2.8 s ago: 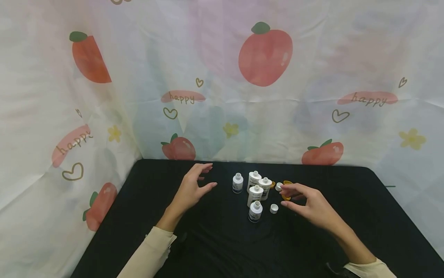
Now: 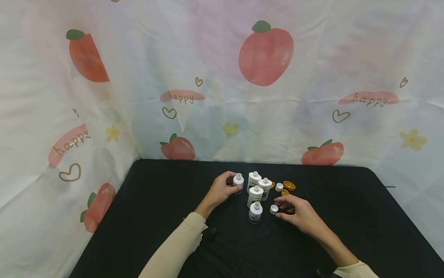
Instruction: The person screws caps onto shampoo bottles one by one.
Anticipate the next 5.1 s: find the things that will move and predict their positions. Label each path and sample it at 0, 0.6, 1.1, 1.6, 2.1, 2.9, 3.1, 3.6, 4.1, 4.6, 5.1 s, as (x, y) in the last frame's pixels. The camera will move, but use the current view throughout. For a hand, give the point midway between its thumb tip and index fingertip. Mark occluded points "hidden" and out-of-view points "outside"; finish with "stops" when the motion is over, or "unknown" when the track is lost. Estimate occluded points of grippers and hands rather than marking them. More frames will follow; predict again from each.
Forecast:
small white bottle: (239, 183) (238, 182) (237, 181) (232, 179) (228, 178) (226, 177) (226, 177) (228, 179) (231, 183) (235, 186) (239, 189)
white screw cap: (274, 209) (274, 209) (275, 209) (276, 203) (274, 198) (272, 188) (270, 185) (267, 180) (262, 176) (254, 173) (247, 173)
left hand: (248, 182) (248, 180) (247, 179) (242, 176) (237, 174) (235, 174) (235, 175) (237, 176) (240, 180) (244, 183) (248, 186)
right hand: (282, 208) (281, 208) (281, 209) (282, 204) (281, 199) (275, 185) (274, 183) (272, 180) (269, 176) (263, 174) (256, 174)

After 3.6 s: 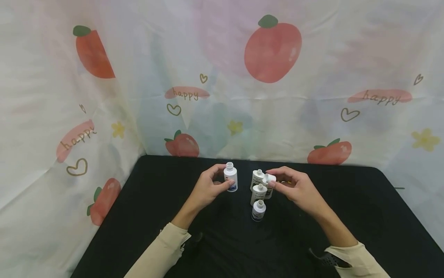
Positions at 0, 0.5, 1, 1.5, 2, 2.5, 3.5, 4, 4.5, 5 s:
small white bottle: (231, 178) (234, 181) (238, 185) (243, 187) (243, 190) (244, 188) stops
white screw cap: (271, 179) (266, 175) (258, 172) (250, 172) (248, 174) stops
left hand: (241, 175) (243, 178) (248, 182) (252, 185) stops
right hand: (276, 180) (273, 175) (267, 172) (260, 173) (257, 174) (254, 175) stops

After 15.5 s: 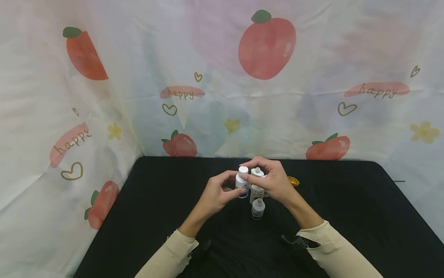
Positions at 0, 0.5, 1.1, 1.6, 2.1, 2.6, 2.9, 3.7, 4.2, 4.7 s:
small white bottle: (242, 185) (241, 182) (240, 185) (238, 186) (228, 186) (216, 186) (212, 186) (202, 193) (199, 199) (199, 202)
white screw cap: (243, 170) (243, 168) (242, 172) (239, 174) (228, 175) (215, 176) (210, 175) (201, 183) (197, 189) (196, 194)
left hand: (253, 182) (252, 180) (250, 182) (249, 183) (238, 184) (226, 184) (222, 184) (212, 190) (209, 195) (208, 200)
right hand: (251, 172) (250, 171) (249, 173) (247, 176) (253, 175) (266, 174) (271, 173) (283, 173) (287, 172) (288, 173)

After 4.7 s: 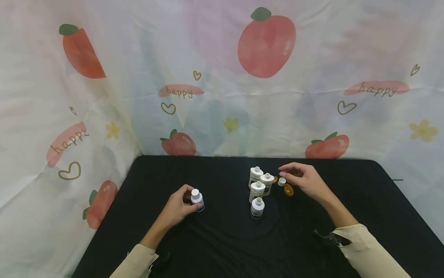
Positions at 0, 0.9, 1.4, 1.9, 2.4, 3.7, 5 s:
left hand: (208, 199) (208, 193) (213, 191) (226, 190) (243, 194) (263, 203) (267, 206)
right hand: (288, 172) (290, 176) (289, 179) (288, 180) stops

